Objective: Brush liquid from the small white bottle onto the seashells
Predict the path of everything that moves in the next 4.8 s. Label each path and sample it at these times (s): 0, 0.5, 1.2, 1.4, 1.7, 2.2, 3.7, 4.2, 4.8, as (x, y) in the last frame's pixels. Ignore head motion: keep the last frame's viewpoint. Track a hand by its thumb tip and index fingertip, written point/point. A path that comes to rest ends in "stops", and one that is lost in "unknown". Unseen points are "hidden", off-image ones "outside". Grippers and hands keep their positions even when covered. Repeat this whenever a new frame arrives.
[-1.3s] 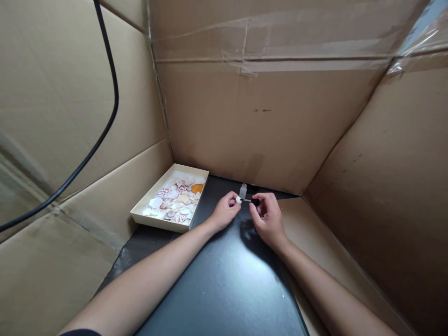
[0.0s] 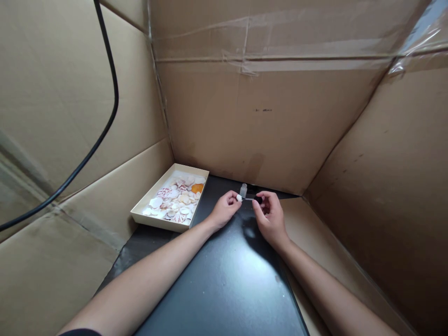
black bottle cap with brush: (256, 200) (258, 200) (254, 201) (260, 195) (259, 175) (251, 179) (248, 183) (251, 179) (256, 181)
right hand: (255, 202)/(256, 197) (256, 202)/(258, 197) (253, 203)/(255, 198) (258, 198)/(261, 191) (257, 178)/(257, 172) (250, 181)/(248, 175) (245, 185)/(243, 179) (250, 182)/(249, 175) (255, 182)/(256, 178)

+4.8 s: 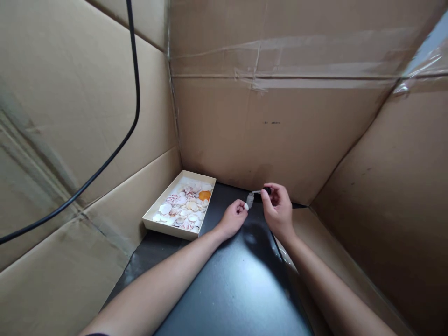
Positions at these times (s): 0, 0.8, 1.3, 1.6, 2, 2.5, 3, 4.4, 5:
black bottle cap with brush: (265, 190) (267, 210) (264, 211) stops
right hand: (265, 192)/(265, 188) (264, 210)/(269, 209) (262, 212)/(267, 211) (262, 212)/(267, 211) (261, 213)/(267, 212) (261, 214)/(260, 212) stops

